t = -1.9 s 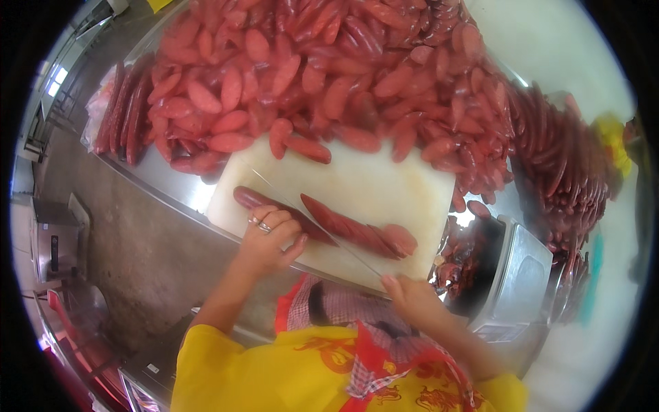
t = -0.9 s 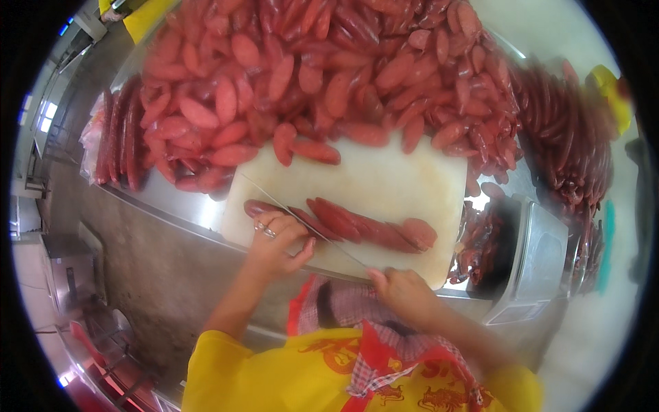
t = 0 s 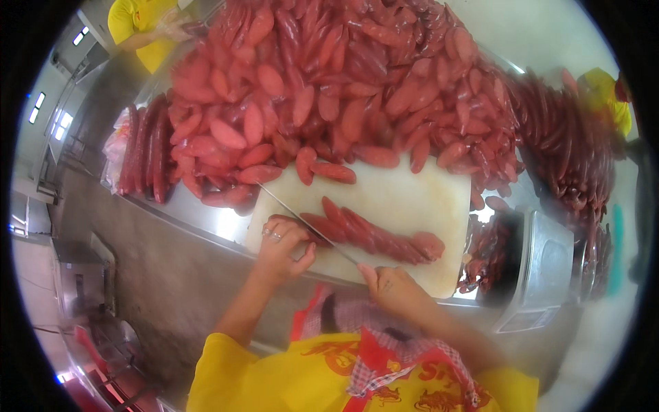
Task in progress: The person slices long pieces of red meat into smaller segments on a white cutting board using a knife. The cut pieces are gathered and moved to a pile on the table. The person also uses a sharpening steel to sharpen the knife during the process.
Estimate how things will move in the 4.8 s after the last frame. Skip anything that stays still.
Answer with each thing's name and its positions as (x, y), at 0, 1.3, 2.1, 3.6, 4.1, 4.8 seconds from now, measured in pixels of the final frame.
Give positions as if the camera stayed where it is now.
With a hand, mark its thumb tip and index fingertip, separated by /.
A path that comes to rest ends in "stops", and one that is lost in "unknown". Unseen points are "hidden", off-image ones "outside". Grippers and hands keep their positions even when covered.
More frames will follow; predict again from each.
long kitchen knife: (319, 235) (325, 229) (365, 263) (457, 213) (516, 157) (520, 192)
long red sausage: (292, 227) (318, 235) (317, 232) hidden hidden hidden
bunch of red sausage slices: (377, 236) (377, 236) (377, 236) (496, 166) hidden hidden
left hand: (310, 246)/(305, 237) (333, 254)/(329, 245) (330, 250)/(326, 242) (449, 172)/(417, 126) (462, 35)/(448, 9) (459, 86)/(450, 89)
right hand: (366, 275)/(380, 287) (370, 265)/(384, 272) (414, 297)/(424, 304) (478, 238)/(463, 277) (527, 191)/(500, 217) (513, 241)/(486, 267)

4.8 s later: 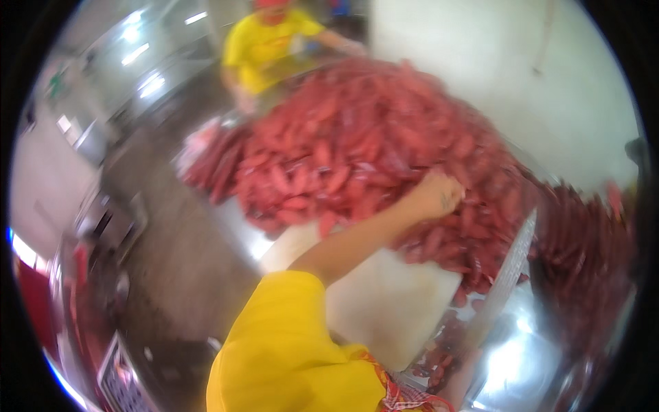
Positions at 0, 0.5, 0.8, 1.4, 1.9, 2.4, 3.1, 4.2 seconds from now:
long kitchen knife: (498, 299) (438, 289) (421, 266) (329, 218) (318, 216) (320, 216) (347, 234) (403, 266)
black-handled sharpening steel: hidden hidden hidden (181, 168) (181, 168) (193, 151) (216, 171) (398, 260)
left hand: (462, 193)/(456, 195) (300, 234)/(298, 233) (228, 200)/(229, 198) (219, 193)/(206, 186) (211, 184)/(205, 181) (213, 162)/(222, 168) (257, 211)/(262, 216) (339, 311)/(330, 303)
right hand: (478, 343)/(442, 359) (442, 343)/(416, 366) (416, 323)/(386, 342) (327, 266)/(303, 290) (315, 262)/(295, 286) (315, 266)/(294, 289) (327, 292)/(300, 302) (405, 323)/(424, 334)

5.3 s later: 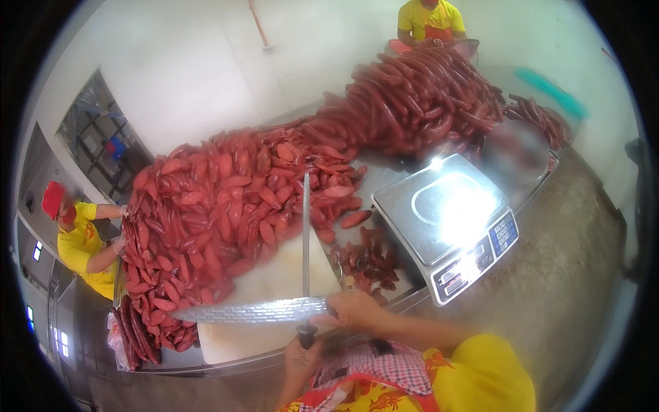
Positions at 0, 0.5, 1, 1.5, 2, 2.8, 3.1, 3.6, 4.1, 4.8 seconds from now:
long kitchen knife: (270, 310) (287, 262) (303, 236) (277, 303) (274, 311) (295, 246) (265, 230) (261, 287) (269, 299) (272, 297)
black-handled sharpening steel: (306, 255) (290, 262) (279, 273) (294, 267) (305, 262) (276, 284) (267, 300) (278, 290) (294, 280) (275, 282)
left hand: (320, 339)/(313, 335) (306, 336)/(295, 336) (299, 342)/(291, 348) (303, 343)/(294, 343) (305, 342)/(297, 339) (311, 343)/(305, 340) (307, 348)/(298, 343) (315, 351)/(309, 349) (318, 348)/(311, 343) (308, 351)/(300, 348)
right hand: (322, 308)/(342, 295) (331, 290)/(352, 284) (338, 277)/(355, 282) (321, 318)/(341, 309) (319, 324)/(341, 312) (340, 280)/(349, 299) (323, 296)/(332, 291) (321, 317)/(336, 312) (325, 323)/(343, 312) (327, 318)/(344, 310)

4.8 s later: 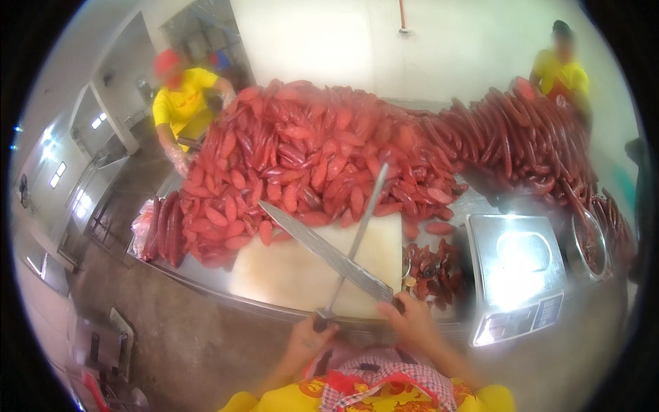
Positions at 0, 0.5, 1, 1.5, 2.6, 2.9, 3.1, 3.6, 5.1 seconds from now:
long kitchen knife: (338, 262) (331, 272) (314, 283) (325, 272) (316, 276) (375, 224) (311, 276) (310, 277) (311, 289)
black-handled sharpening steel: (353, 250) (358, 243) (352, 245) (360, 257) (350, 258) (340, 257) (356, 258) (352, 260) (364, 253)
right hand: (379, 307)/(395, 306) (374, 305)/(395, 300) (365, 312)/(383, 305) (371, 313)/(388, 313) (363, 314)/(382, 310) (400, 278)/(411, 286) (362, 310)/(380, 305) (359, 311)/(378, 308) (361, 320)/(380, 315)

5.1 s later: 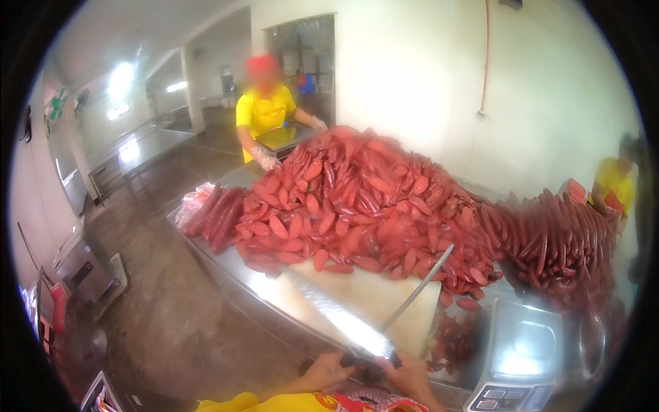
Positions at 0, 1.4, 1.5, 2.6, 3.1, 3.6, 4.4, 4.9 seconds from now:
long kitchen knife: (346, 321) (401, 289) (374, 303) (366, 313) (345, 309) (354, 316) (366, 321) (354, 324)
black-handled sharpening steel: (404, 306) (396, 312) (400, 313) (388, 312) (392, 303) (396, 306) (393, 311) (404, 310)
right hand: (380, 361)/(396, 363) (428, 335)/(430, 346) (414, 345)/(419, 353) (397, 355)/(408, 356) (389, 351)/(399, 353) (397, 353)/(408, 354) stops

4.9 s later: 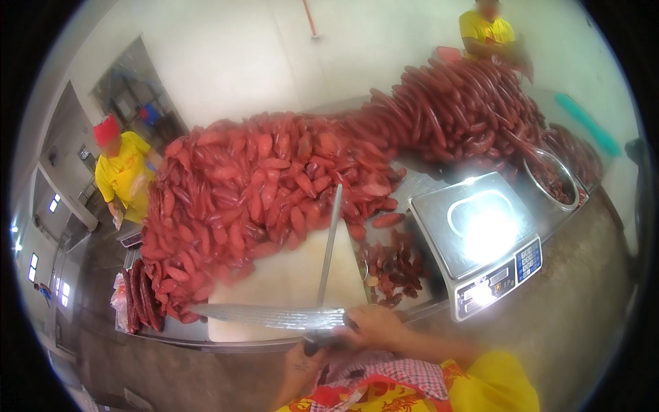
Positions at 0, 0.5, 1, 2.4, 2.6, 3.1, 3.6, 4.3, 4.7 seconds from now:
long kitchen knife: (284, 318) (283, 274) (332, 241) (282, 308) (319, 244) (318, 224) (328, 245) (454, 214) (490, 224)
black-handled sharpening steel: (326, 268) (289, 272) (276, 288) (298, 285) (281, 292) (279, 299) (293, 296) (384, 241) (403, 233)
left hand: (324, 349)/(315, 347) (311, 345)/(303, 347) (303, 356)/(296, 357) (317, 354)/(311, 358) (310, 357)/(304, 361) (306, 357)/(300, 357) (309, 358)/(301, 356) (383, 295)/(377, 300) (414, 280)/(401, 282)
right hand: (342, 320)/(358, 312) (337, 307)/(347, 308) (364, 283)/(373, 285) (337, 318)/(352, 310) (358, 285)/(371, 286) (364, 274)/(372, 275) (363, 292)/(369, 299) (459, 278)/(453, 291) (482, 287)/(475, 297)

